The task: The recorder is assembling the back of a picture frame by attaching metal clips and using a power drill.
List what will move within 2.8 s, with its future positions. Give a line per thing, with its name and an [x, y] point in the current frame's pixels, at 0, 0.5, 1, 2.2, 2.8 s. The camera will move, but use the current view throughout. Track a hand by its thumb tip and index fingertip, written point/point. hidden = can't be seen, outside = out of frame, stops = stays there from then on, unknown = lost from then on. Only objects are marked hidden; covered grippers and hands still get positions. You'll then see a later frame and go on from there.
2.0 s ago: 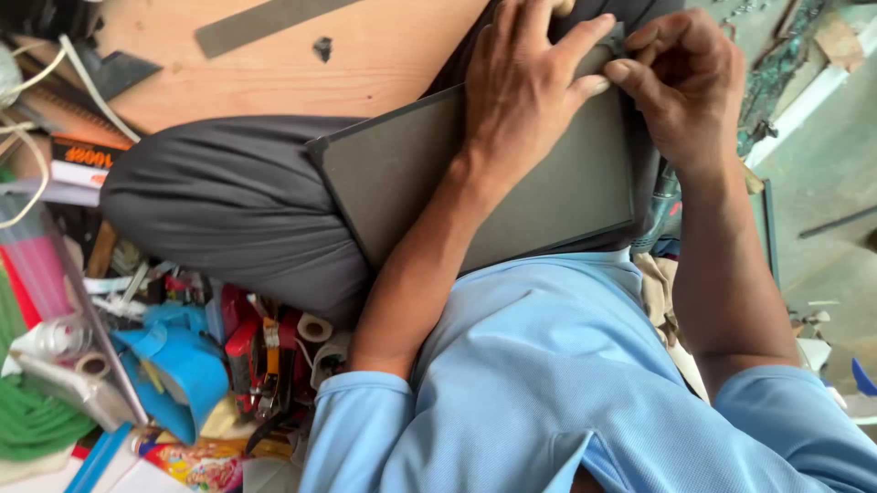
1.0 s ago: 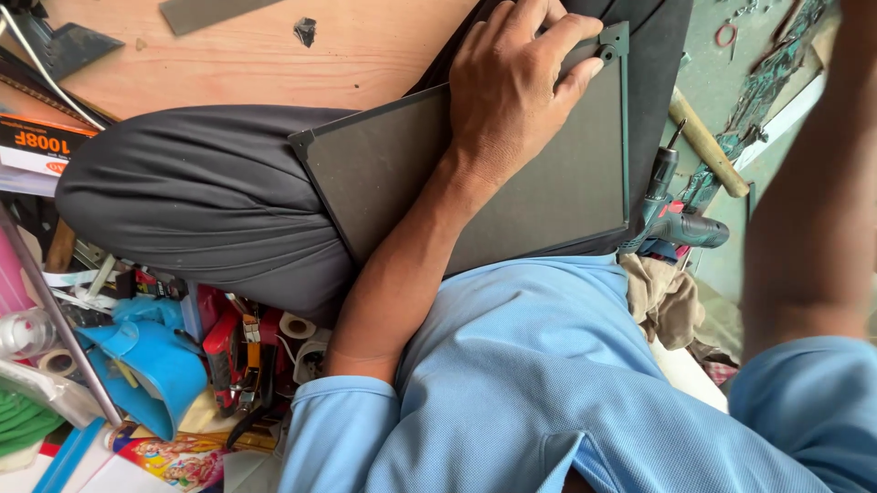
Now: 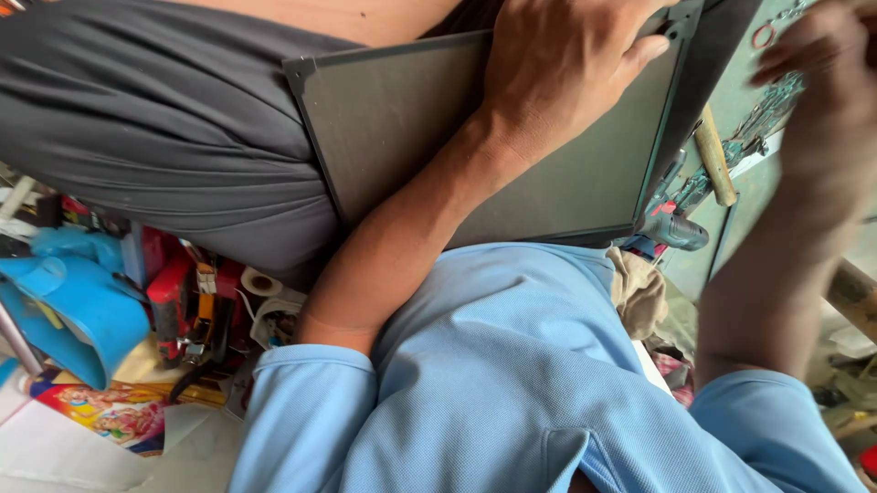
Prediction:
wooden-handled hammer: [714, 153] hidden hidden [803, 83] [785, 87]
left hand: [663, 46]/outside [656, 42]/outside [657, 44]/outside [647, 123]/[633, 4] [642, 125]/[627, 6]
right hand: [776, 6]/[777, 30] [679, 40]/[688, 33] [671, 51]/[683, 25] [805, 126]/[842, 78] [765, 127]/[779, 92]

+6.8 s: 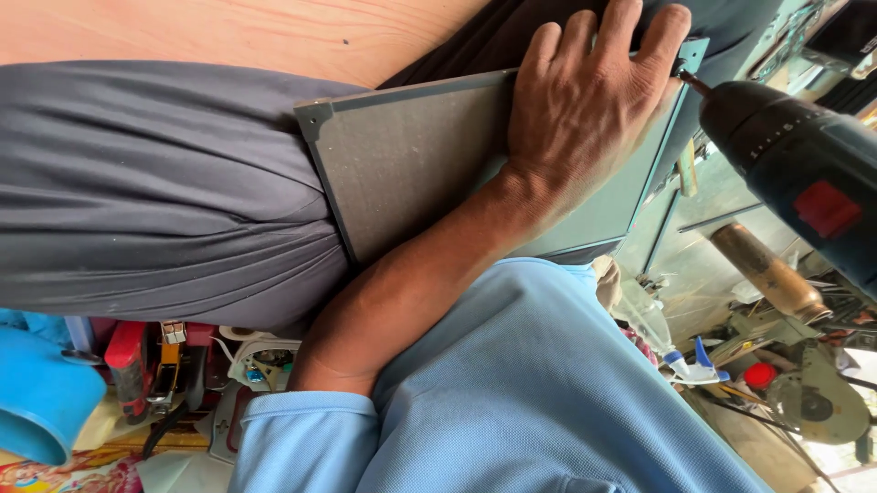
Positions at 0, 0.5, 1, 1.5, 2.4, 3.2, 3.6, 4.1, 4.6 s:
black picture frame with backing board: [486, 167] [502, 172] [530, 179] [531, 182] [558, 138] [553, 209] [543, 199] [537, 168] [543, 167]
teal cordless power drill: hidden hidden [772, 157] [664, 202] [702, 248] stops
left hand: [675, 69]/[667, 6] [678, 61]/[674, 11] [727, 81]/[725, 14] [746, 93]/outside outside [760, 36]/outside [746, 35]/outside [745, 13]/outside [757, 3]/outside

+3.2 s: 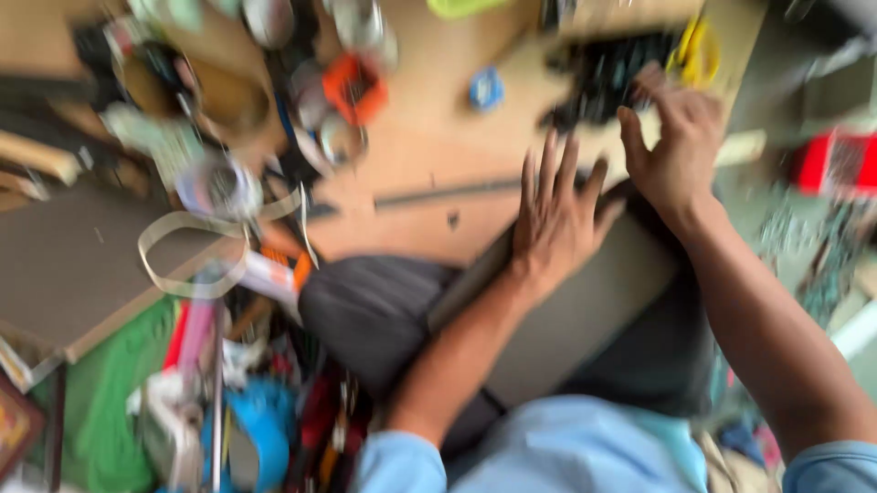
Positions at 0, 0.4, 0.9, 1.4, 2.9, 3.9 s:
black picture frame with backing board: [562, 294] [566, 299] [564, 288] [568, 287] [563, 271] [544, 258]
left hand: [622, 201]/[610, 149] [623, 204]/[600, 167] [622, 198]/[594, 169] [623, 193]/[594, 168] [681, 246]/[684, 230] [669, 252]/[675, 232]
right hand: [625, 113]/[645, 81] outside outside outside [714, 245]/[724, 229] [824, 218]/[820, 210]

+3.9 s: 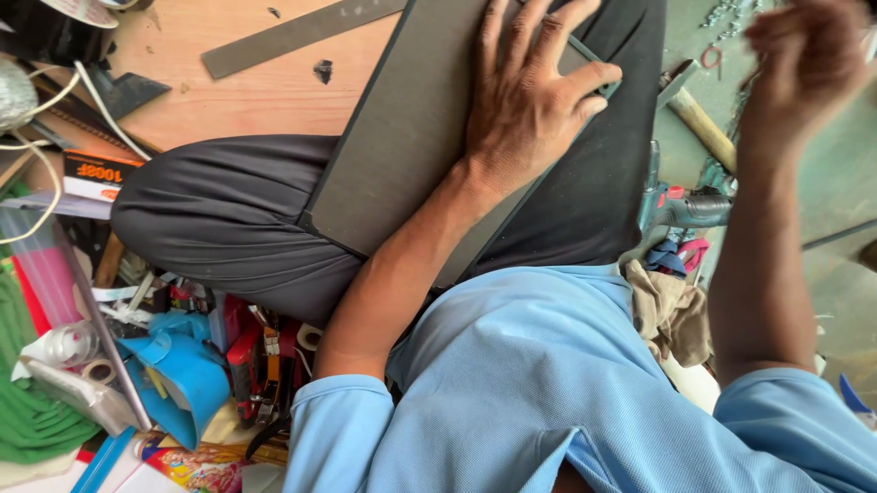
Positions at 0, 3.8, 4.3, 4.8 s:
black picture frame with backing board: [452, 130] [296, 99] [293, 118] [250, 90]
right hand: [791, 21]/[788, 10] [414, 73]/[394, 56] [411, 63]/[395, 47] outside

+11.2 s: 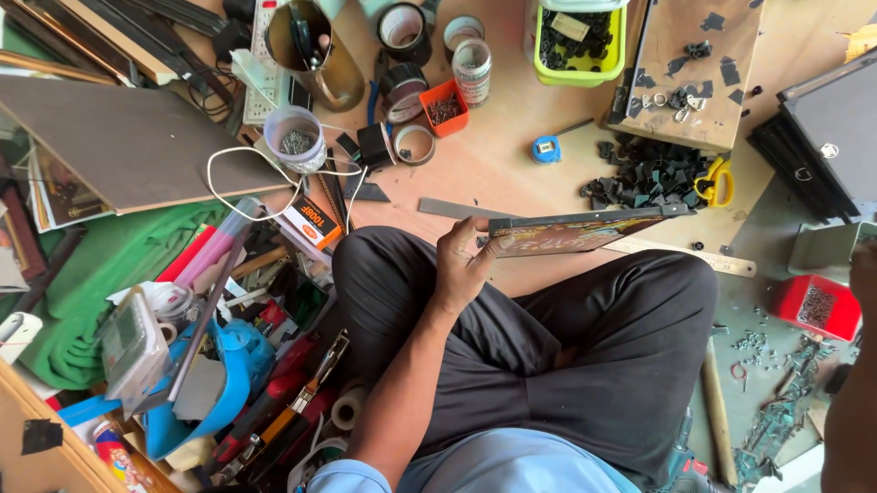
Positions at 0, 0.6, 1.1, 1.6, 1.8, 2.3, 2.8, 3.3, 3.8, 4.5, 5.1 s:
black picture frame with backing board: [582, 230] [581, 225] [582, 223] [583, 229] [595, 236] [607, 246] [591, 242] [600, 232] [574, 242] [584, 239] [586, 243]
wooden-handled hammer: [715, 408] [715, 408] [715, 408] [715, 408] [715, 408] [715, 408] [715, 408] [715, 408] [715, 408] [715, 408] [719, 383]
left hand: [510, 237]/[500, 226] [516, 230]/[517, 217] [514, 229]/[533, 213] [523, 236]/[538, 217] [537, 242]/[530, 219] [536, 251]/[541, 229] [515, 251]/[516, 230] [520, 243]/[521, 227] [525, 247]/[519, 235] [522, 236]/[518, 235] [519, 233]/[516, 232]
right hand: [851, 244]/[838, 248] outside/[869, 253] outside outside [859, 210]/[847, 212] [573, 254]/[581, 244] [535, 242]/[537, 240] [538, 238]/[538, 230] [527, 252]/[518, 236] [709, 387]/[733, 368] [740, 387]/[755, 373]

